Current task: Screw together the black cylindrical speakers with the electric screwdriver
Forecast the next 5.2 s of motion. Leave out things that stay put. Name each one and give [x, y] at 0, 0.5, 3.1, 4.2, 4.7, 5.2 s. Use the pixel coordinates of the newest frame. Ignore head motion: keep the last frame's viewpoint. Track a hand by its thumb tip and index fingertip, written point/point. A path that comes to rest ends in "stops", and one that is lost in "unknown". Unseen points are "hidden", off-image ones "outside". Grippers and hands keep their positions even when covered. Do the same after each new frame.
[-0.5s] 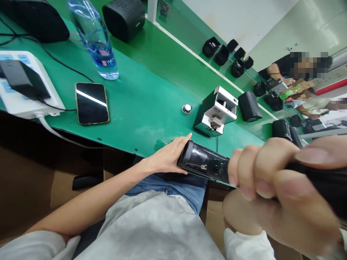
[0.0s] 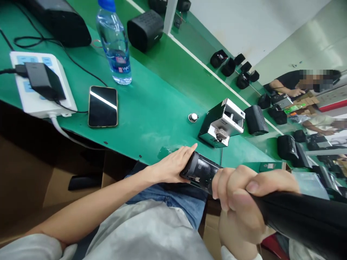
black electric screwdriver: [279, 209] hidden outside [345, 113] outside outside
right hand: [232, 189]/[257, 195] outside outside [309, 97]/[299, 110] outside outside

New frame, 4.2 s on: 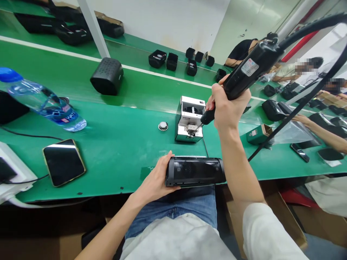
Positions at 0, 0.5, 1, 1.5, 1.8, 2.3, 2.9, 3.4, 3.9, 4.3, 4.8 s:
black electric screwdriver: [243, 78] [296, 167] [323, 207] [325, 206] [326, 205] outside [240, 82] [238, 79] [240, 91] [272, 96] outside
left hand: [176, 185]/[172, 151] [178, 184]/[171, 151] [179, 183]/[171, 150] [175, 182]/[171, 153] [174, 178]/[171, 152] [176, 181]/[173, 151] [175, 184]/[173, 152] [175, 185]/[173, 152] [181, 193]/[174, 152] [177, 184]/[173, 151] [178, 182]/[172, 150]
right hand: [212, 78]/[219, 88] [289, 139]/[325, 135] [309, 194]/outside unknown

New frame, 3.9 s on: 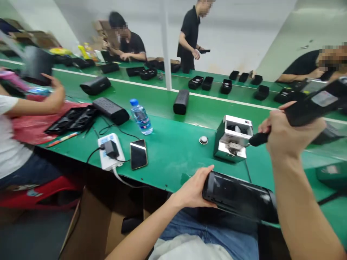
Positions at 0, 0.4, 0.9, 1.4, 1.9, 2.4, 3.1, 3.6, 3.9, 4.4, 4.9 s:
black electric screwdriver: [301, 113] outside outside [346, 107] [304, 105] [320, 108] hidden hidden outside [346, 109] [300, 102]
black cylindrical speaker: [240, 197] [236, 192] [231, 189] [234, 194] [234, 191] [234, 191] [231, 190] [232, 188] [234, 191] stops
left hand: [215, 210]/[212, 165] [211, 199]/[210, 163] [212, 197]/[209, 162] [206, 197]/[209, 164] [207, 199]/[210, 165] [209, 197]/[211, 164] [212, 195]/[210, 163] [213, 195]/[210, 162] [210, 196]/[211, 163] [207, 197]/[211, 164] [208, 198]/[211, 164]
right hand: [266, 108]/[276, 111] [297, 113]/[302, 121] outside [329, 91]/[337, 92] [270, 105]/[277, 110] [281, 108]/[288, 110] unknown

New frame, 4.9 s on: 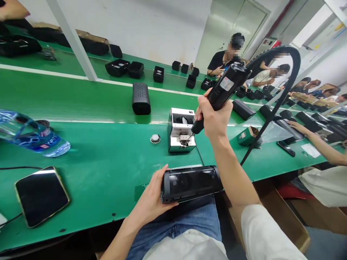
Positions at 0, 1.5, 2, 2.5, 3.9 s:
black electric screwdriver: [221, 94] hidden [276, 184] outside [251, 171]
black cylindrical speaker: [192, 183] [189, 185] [187, 185] [201, 174] [215, 109]
left hand: [173, 200]/[168, 166] [178, 200]/[168, 165] [174, 199]/[167, 165] [189, 186]/[184, 160] [195, 213]/[196, 212]

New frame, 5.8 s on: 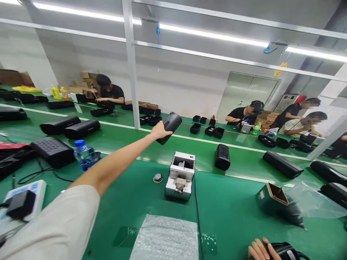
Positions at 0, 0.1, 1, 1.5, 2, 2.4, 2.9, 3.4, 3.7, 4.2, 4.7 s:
black electric screwdriver: hidden hidden outside [205, 159] [195, 146] [179, 162] [152, 159] [173, 157] [207, 148] [195, 149] [191, 148]
black cylindrical speaker: [169, 128] [165, 126] [173, 236] [176, 240] [176, 242] [176, 239] [172, 237] [177, 240] stops
left hand: [172, 131]/[168, 125] [167, 137]/[164, 123] outside/[178, 236] [149, 256]/[156, 200] outside/[156, 205] outside/[157, 205] outside/[156, 208] outside/[157, 208] outside/[155, 209] outside/[156, 209] outside/[157, 208]

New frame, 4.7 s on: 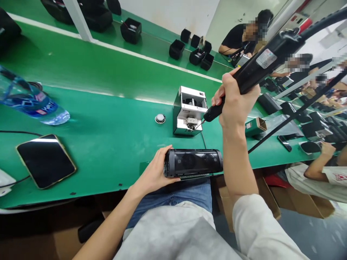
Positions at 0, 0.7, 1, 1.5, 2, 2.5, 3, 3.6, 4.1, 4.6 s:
black electric screwdriver: [250, 74] [238, 95] [200, 107] [201, 114] [262, 90] [259, 69] [263, 89] [261, 97] [239, 119] [236, 123]
black cylindrical speaker: [193, 163] [194, 163] [191, 168] [186, 157] [193, 162] [193, 164] [194, 162] [194, 163] [196, 163] [197, 163]
left hand: [178, 177]/[173, 146] [179, 180]/[174, 146] [182, 188]/[174, 150] [182, 189]/[175, 150] [179, 177]/[173, 147] [178, 177]/[173, 147] [178, 177]/[174, 147] [178, 177]/[174, 147] [182, 185]/[174, 150] [182, 187]/[173, 149]
right hand: [229, 62]/[228, 80] [215, 79]/[228, 76] [169, 114]/[180, 111] [174, 118]/[184, 117] [222, 92]/[233, 82] [229, 64]/[229, 79] [238, 74]/[246, 84] [239, 85]/[257, 85] [210, 119]/[220, 119] [207, 122]/[217, 121]

